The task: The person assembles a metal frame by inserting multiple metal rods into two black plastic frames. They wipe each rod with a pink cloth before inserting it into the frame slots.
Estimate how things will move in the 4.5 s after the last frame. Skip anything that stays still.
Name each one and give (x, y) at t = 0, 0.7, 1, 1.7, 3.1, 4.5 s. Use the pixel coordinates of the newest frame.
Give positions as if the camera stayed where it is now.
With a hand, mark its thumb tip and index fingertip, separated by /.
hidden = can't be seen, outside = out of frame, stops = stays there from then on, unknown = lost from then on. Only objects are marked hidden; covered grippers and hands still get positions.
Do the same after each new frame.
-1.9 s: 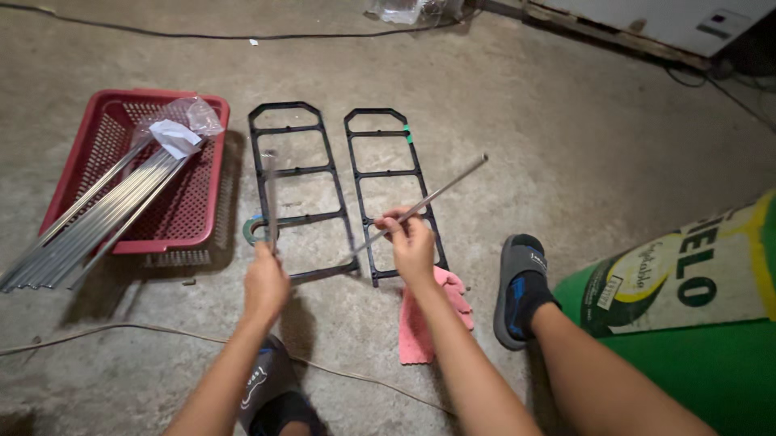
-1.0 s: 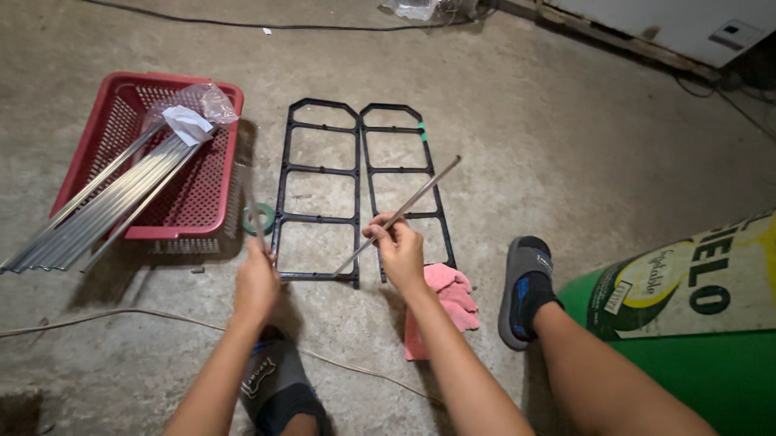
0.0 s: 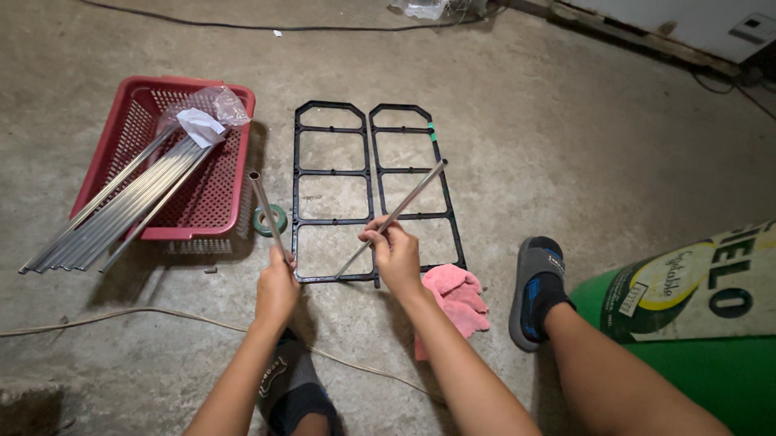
metal rod: (270, 222) (271, 225) (294, 234) stops
metal rod: (390, 218) (395, 229) (351, 234) (368, 216) (362, 229) (356, 236)
left hand: (290, 266)/(286, 257) (288, 266)/(286, 255) (334, 288)/(314, 279) (386, 188)/(368, 216) (368, 212)/(373, 218) (303, 210)/(317, 197)
right hand: (371, 231)/(368, 232) (375, 238)/(371, 238) (341, 247)/(340, 242) (351, 254)/(340, 243) (349, 265)/(344, 261) (343, 263)/(339, 238)

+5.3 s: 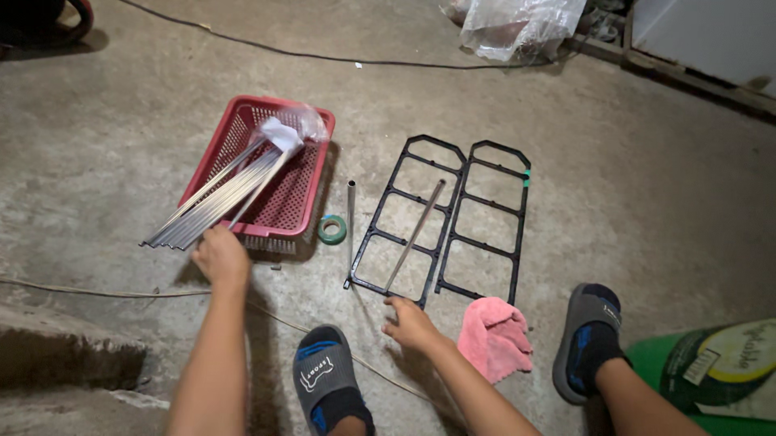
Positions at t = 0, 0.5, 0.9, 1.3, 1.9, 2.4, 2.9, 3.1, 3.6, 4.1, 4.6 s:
metal rod: (257, 194) (280, 78) (457, 92) (629, 147) (546, 206) (571, 241) (536, 292) (535, 295) (545, 242) (557, 206) (504, 171)
pink cloth: (495, 339) (495, 339) (495, 339) (495, 339) (483, 328) (508, 273) (578, 246) (620, 253) (599, 262) (532, 292) (465, 394)
left hand: (225, 238)/(223, 238) (292, 191)/(298, 193) (412, 146)/(406, 151) (524, 203)/(518, 205) (478, 249)/(470, 250) (500, 299)/(492, 294) (478, 325)/(475, 326) (463, 330)/(466, 330) (465, 317)/(465, 323) (478, 265)/(457, 246) (506, 184)/(510, 194)
right hand: (385, 329)/(388, 303) (406, 322)/(411, 299) (439, 306)/(444, 286) (469, 314)/(478, 289) (490, 320)/(501, 308) (522, 256)/(509, 254) (615, 229)/(598, 231) (638, 234)/(621, 235) (557, 258)/(545, 256) (539, 263)/(516, 256) (462, 364)/(458, 346)

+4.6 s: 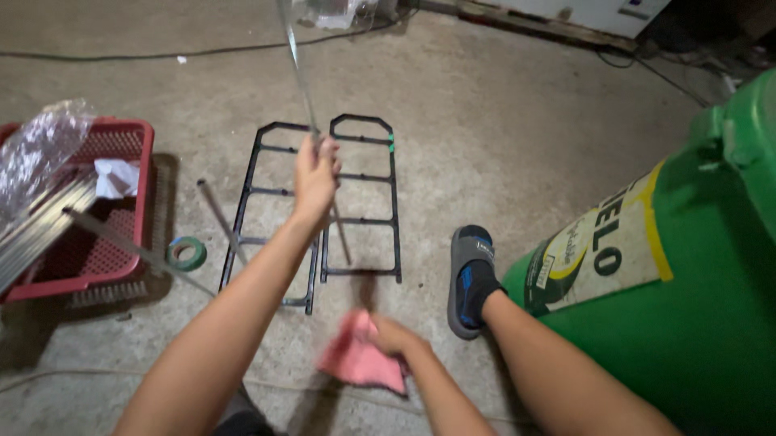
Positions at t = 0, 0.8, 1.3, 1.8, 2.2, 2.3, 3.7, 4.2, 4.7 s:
black plastic frame: (276, 210) (276, 210) (279, 204) (277, 207) (277, 216) (277, 216) (291, 202) (287, 203) (283, 206)
metal rod: (313, 127) (305, 202) (369, 226) (365, 239) (315, 243) (318, 248) (298, 231) (358, 249) (324, 241)
pink cloth: (361, 354) (350, 327) stops
left hand: (330, 141)/(338, 150) (317, 252)/(320, 242) (297, 306)/(294, 295) (297, 332)/(295, 302) (326, 294)/(302, 257) (335, 280)/(305, 244) (307, 234)/(302, 258) (348, 255)/(351, 258) (236, 294)/(213, 276)
right hand: (357, 327)/(352, 311) (310, 286)/(311, 281) (322, 270)/(320, 270) (318, 278)/(318, 275) (323, 279)/(317, 287) (320, 285)/(317, 282) (314, 294)/(315, 290) (317, 288)/(309, 285) (320, 325)/(333, 315)

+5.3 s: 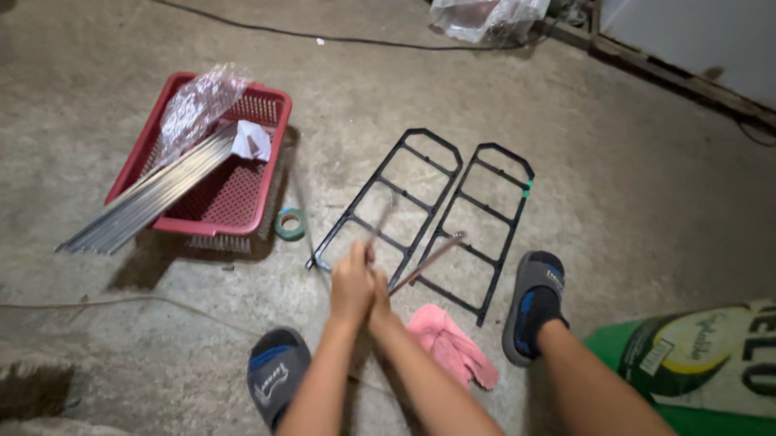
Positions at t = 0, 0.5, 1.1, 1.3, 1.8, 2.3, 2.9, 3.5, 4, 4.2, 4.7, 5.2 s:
black plastic frame: (388, 212) (388, 212) (388, 212) (388, 212) (372, 227) stops
metal rod: (301, 200) (301, 200) (301, 200) (301, 200) (296, 240) (329, 278) stops
metal rod: (375, 236) (364, 255) (402, 259) stops
metal rod: (424, 265) (424, 265) (412, 283) (411, 281) (440, 256) (461, 262) stops
metal rod: hidden hidden hidden hidden hidden hidden (184, 197) (186, 229) (272, 346) (310, 345) (265, 291) (325, 139)
pink cloth: (451, 345) (451, 345) (451, 345) (451, 345) (451, 345) (451, 345) (451, 345) (451, 345) (460, 397) (461, 401) outside outside
left hand: (361, 265)/(365, 254) (356, 279)/(360, 269) (342, 322)/(321, 292) (332, 319)/(308, 287) (307, 267)/(308, 261) (296, 294)/(268, 267) (167, 229)/(159, 230) (193, 266)/(172, 264) (362, 352)/(348, 346) (389, 365)/(376, 358) (361, 345)/(360, 342) (377, 337)/(376, 300)
right hand: (375, 277)/(351, 278) (350, 289)/(345, 286) (373, 318)/(380, 290) (374, 311)/(379, 297) (398, 292)/(397, 295) (383, 328)/(393, 324) (221, 258)/(218, 248) (313, 322)/(306, 312) (428, 358)/(430, 341) (439, 340)/(435, 332) (394, 370)/(381, 338) (416, 330)/(401, 302)

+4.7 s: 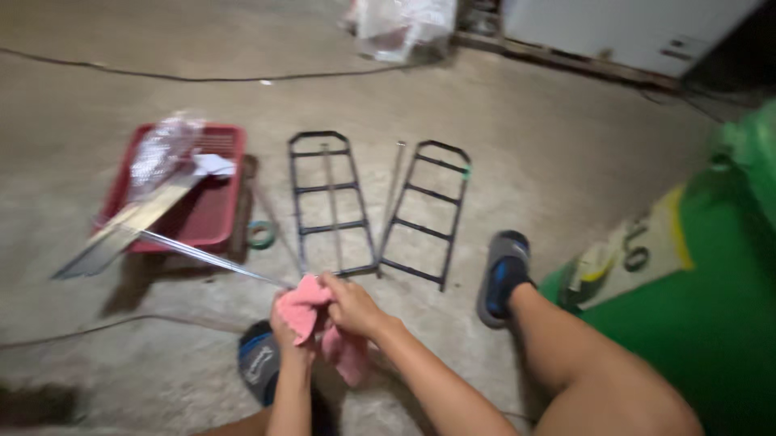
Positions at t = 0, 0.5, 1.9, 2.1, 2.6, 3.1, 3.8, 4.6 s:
metal rod: (212, 259) (212, 101) (523, 115) (515, 158) (483, 211) (463, 188) (469, 211) (438, 170)
pink cloth: (321, 321) (306, 244) (512, 83) (494, 141) (518, 149) (449, 169) (524, 157) (418, 298)
left hand: (310, 296)/(309, 295) (294, 251)/(286, 223) (504, 127)/(505, 117) (481, 221)/(481, 232) (417, 273)/(417, 284) (426, 232)/(422, 247) (387, 272)/(391, 278) (390, 254)/(396, 255)
right hand: (336, 303)/(319, 278) (324, 240)/(309, 223) (548, 58)/(538, 52) (531, 121)/(518, 117) (556, 132)/(548, 123) (480, 154)/(472, 148) (578, 144)/(547, 139) (426, 265)/(412, 246)

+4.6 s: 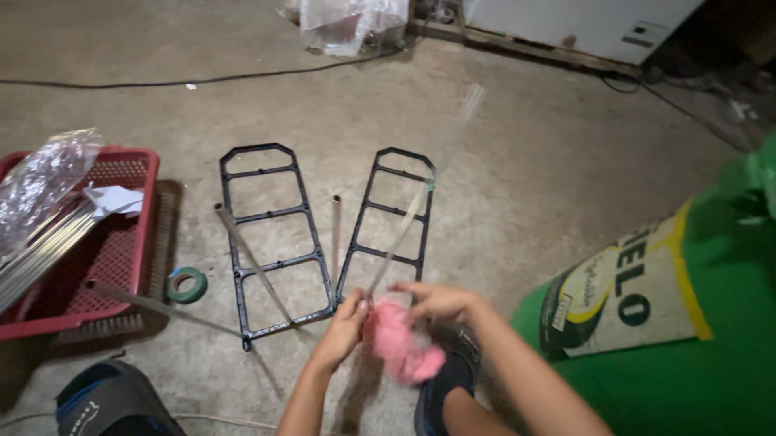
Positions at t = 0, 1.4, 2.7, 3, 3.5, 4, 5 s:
black plastic frame: (275, 239) (254, 234) (244, 258) (254, 255) (265, 257) (257, 255) (238, 229)
metal rod: (418, 200) (362, 185) (304, 206) (300, 198) (273, 213) (278, 220) (239, 227)
pink cloth: (400, 342) (339, 380) stops
left hand: (366, 303)/(372, 302) (303, 270)/(315, 249) (71, 170)/(88, 163) (143, 169)/(144, 157) (276, 215)/(254, 207) (317, 241)/(265, 220) (256, 237)/(263, 242)
right hand: (408, 318)/(391, 291) (321, 228)/(320, 226) (290, 257)/(293, 252) (287, 257)/(291, 251) (278, 262)/(281, 255) (278, 276)/(278, 268) (275, 271)/(267, 271)

